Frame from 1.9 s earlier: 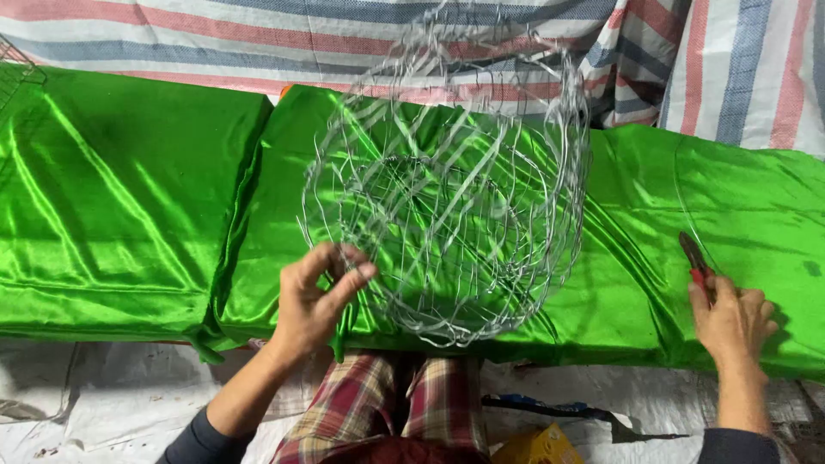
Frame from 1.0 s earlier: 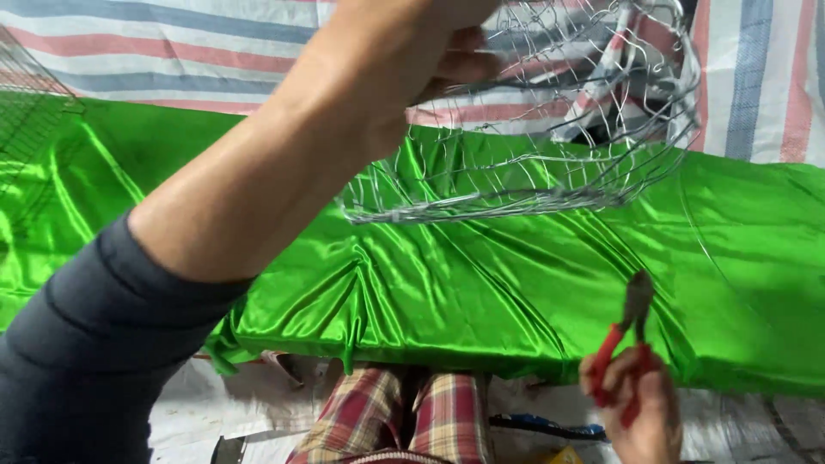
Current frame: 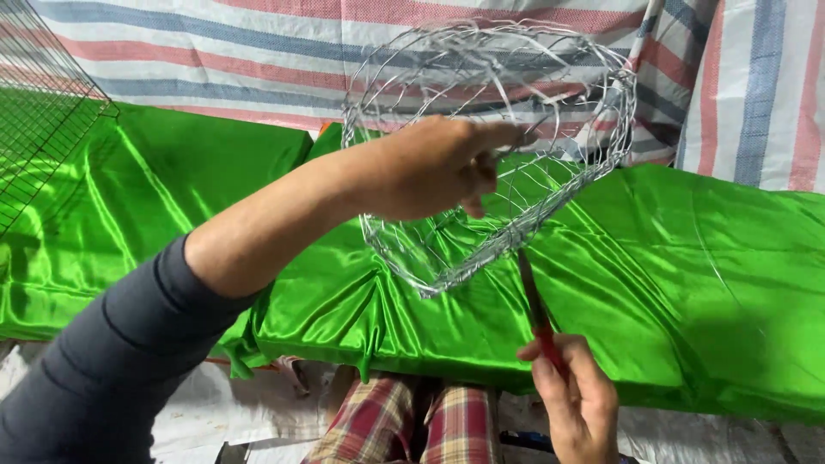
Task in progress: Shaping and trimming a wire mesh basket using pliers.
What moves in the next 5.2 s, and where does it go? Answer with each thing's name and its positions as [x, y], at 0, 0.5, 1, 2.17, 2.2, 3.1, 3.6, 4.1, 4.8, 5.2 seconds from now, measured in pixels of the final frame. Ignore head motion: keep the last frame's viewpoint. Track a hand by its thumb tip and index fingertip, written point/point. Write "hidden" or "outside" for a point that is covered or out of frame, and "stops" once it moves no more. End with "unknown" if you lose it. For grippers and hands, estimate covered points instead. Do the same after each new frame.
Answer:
silver wire mesh basket: [496, 144] [472, 133] [469, 131] [466, 131] [468, 132] [475, 132] [481, 119] [473, 123] [470, 138] [456, 136]
red-handled pliers: [544, 333] [537, 330] [519, 294] [509, 316] [510, 316] [528, 303] [518, 319] [514, 307] [489, 343] [502, 341]
left hand: [486, 175]/[529, 151] [464, 203]/[472, 185] [473, 205]/[474, 197] [472, 178]/[470, 192] [473, 179]/[469, 191] [471, 188]/[465, 203] [467, 140]/[484, 133] [439, 162]/[459, 131] [400, 228]/[393, 214] [403, 216]/[415, 232]
right hand: [539, 368]/[527, 355] [547, 374]/[521, 353] [550, 337]/[501, 334] [490, 362]/[497, 347] [491, 362]/[497, 347] [536, 350]/[509, 357] [513, 359]/[506, 350] [499, 339]/[510, 350] [472, 373]/[477, 376] [483, 370]/[485, 375]

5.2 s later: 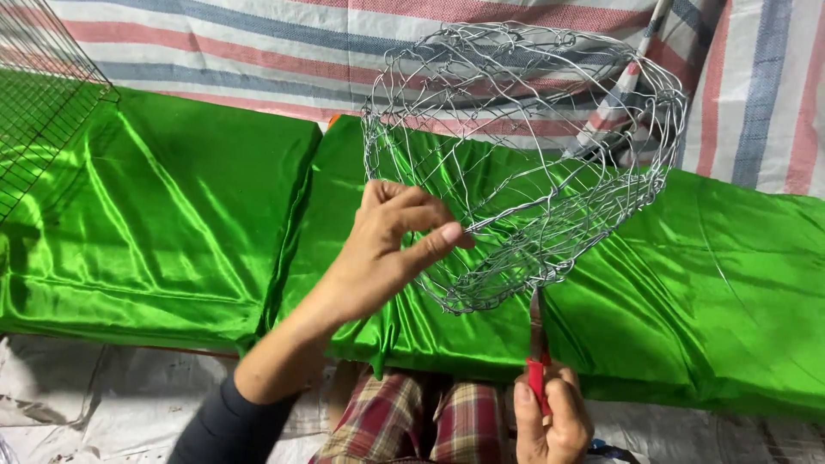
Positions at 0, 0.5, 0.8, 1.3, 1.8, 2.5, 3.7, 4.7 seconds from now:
silver wire mesh basket: [518, 155] [533, 153] [528, 147] [530, 162] [533, 167] [551, 180] [571, 197] [565, 168]
red-handled pliers: [538, 357] [529, 362] [521, 376] [594, 358] [695, 354] [751, 366] [736, 364] [657, 310]
left hand: [462, 236]/[465, 249] [495, 216]/[469, 149] [569, 262]/[551, 202] [553, 296]/[530, 240] [551, 314]/[539, 261] [586, 320]/[585, 269] [620, 338]/[656, 314] [541, 265]/[559, 202]
right hand: [519, 387]/[520, 392] [507, 388]/[516, 376] [508, 411]/[513, 393] [612, 400]/[573, 368] [715, 428]/[708, 410] [766, 447]/[776, 429] [757, 428]/[761, 414] [647, 333]/[662, 345]

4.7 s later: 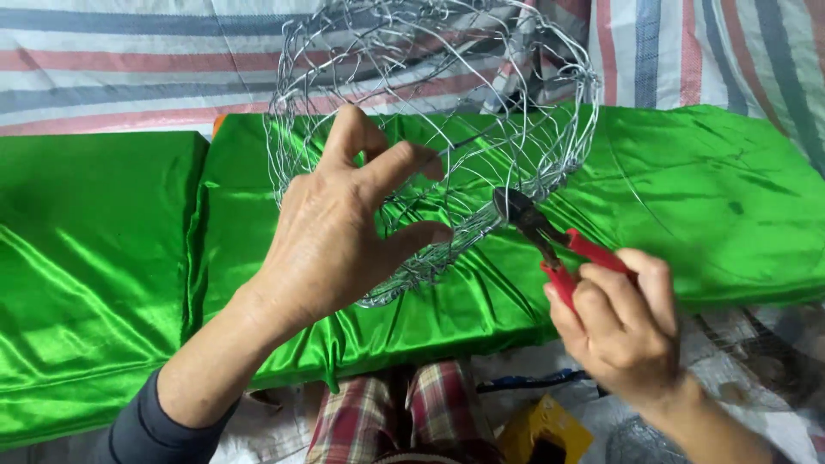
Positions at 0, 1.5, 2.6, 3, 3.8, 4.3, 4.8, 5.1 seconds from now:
silver wire mesh basket: [432, 129] [417, 143] [419, 139] [421, 141] [428, 144] [424, 143] [416, 146] [419, 148]
red-handled pliers: [561, 251] [589, 262] [577, 255] [577, 249] [581, 263] [580, 269] [590, 265] [587, 265]
left hand: [436, 238]/[434, 169] [421, 264]/[408, 202] [452, 254]/[427, 184] [450, 254]/[429, 182] [449, 262]/[433, 193] [452, 262]/[434, 191] [471, 262]/[453, 193] [466, 264]/[448, 193]
right hand: [556, 277]/[571, 286] [619, 313]/[622, 270] [572, 292]/[591, 300] [583, 313]/[597, 305] [608, 346]/[613, 333] [590, 343]/[595, 340] [579, 328]/[596, 324] [590, 339]/[609, 344]

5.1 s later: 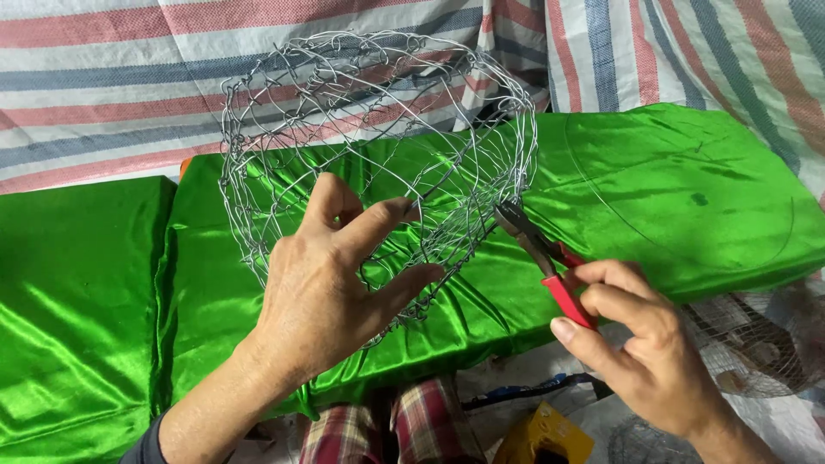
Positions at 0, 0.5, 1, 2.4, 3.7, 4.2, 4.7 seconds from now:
silver wire mesh basket: [379, 168] [377, 170] [381, 172] [393, 159] [342, 153] stops
red-handled pliers: [552, 264] [559, 265] [575, 270] [462, 335] [484, 287] [489, 300] [484, 296]
left hand: [433, 272]/[410, 207] [434, 278]/[408, 214] [439, 284]/[415, 218] [371, 159]/[350, 103] [369, 272]/[381, 231] [385, 271]/[392, 230] [392, 279]/[402, 241]
right hand: [560, 334]/[578, 337] [574, 338]/[584, 343] [585, 313]/[595, 317] [472, 385]/[445, 358] [506, 340]/[474, 314] [514, 350]/[479, 335] [509, 342]/[476, 346]

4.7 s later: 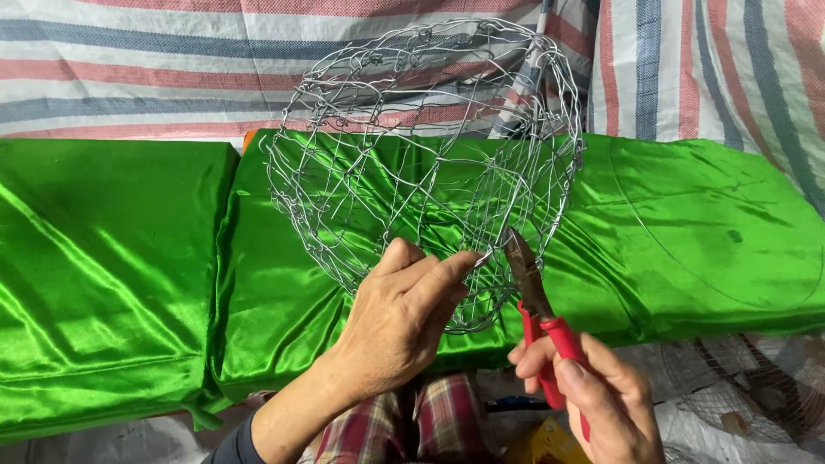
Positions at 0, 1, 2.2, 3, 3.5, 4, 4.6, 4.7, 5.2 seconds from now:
silver wire mesh basket: [425, 168] [427, 166] [448, 178] [443, 178] [434, 178] [440, 173] stops
red-handled pliers: [541, 318] [573, 254] [607, 294] [610, 307] [652, 296] [601, 333] [563, 328] stops
left hand: [460, 291]/[477, 256] [430, 283]/[458, 240] [492, 293]/[512, 255] [474, 306]/[514, 252] [484, 291]/[503, 246] [464, 279]/[500, 244] [455, 275]/[483, 227] [456, 272]/[485, 232] [451, 280]/[480, 238]
right hand: [566, 368]/[529, 366] [641, 266]/[618, 323] [670, 334]/[618, 356] [654, 377]/[669, 405] [699, 371]/[688, 375] [625, 392]/[592, 364] [578, 389]/[579, 389] [575, 383]/[574, 377] [585, 371]/[554, 368]

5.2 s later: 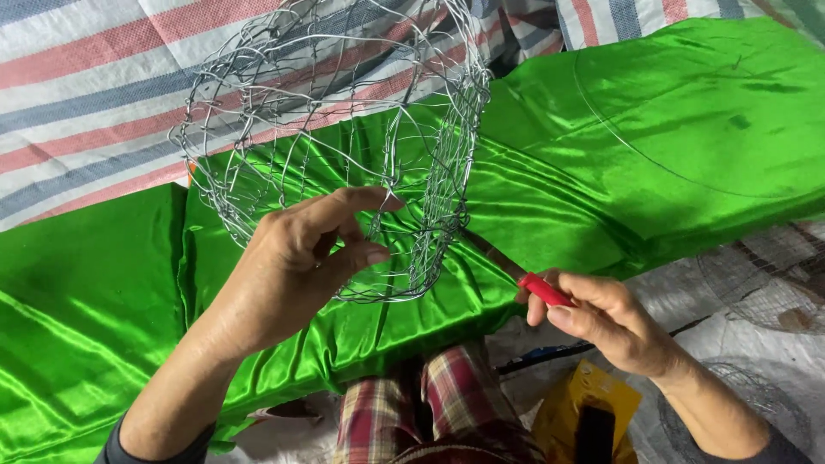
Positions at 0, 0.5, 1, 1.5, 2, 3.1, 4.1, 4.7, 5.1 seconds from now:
silver wire mesh basket: [335, 148] [330, 144] [314, 143] [306, 147] [306, 159] [319, 160] [406, 158] [406, 171] [400, 143]
red-handled pliers: [526, 278] [537, 255] [514, 243] [508, 235] [507, 217] [535, 251] [484, 299] [502, 316] [513, 299]
left hand: [379, 256]/[397, 205] [392, 250]/[401, 187] [378, 203]/[374, 146] [405, 210]/[388, 150] [432, 197]/[403, 143] [464, 250]/[454, 204] [538, 267]/[528, 264] [399, 320]/[372, 297] [392, 276]/[383, 249]
right hand: [559, 315]/[531, 318] [590, 283]/[580, 320] [520, 307]/[527, 295] [495, 302]/[509, 282] [481, 281]/[502, 261] [558, 299]/[555, 300] [499, 348]/[490, 338] [513, 334]/[491, 312] [535, 318]/[517, 317]

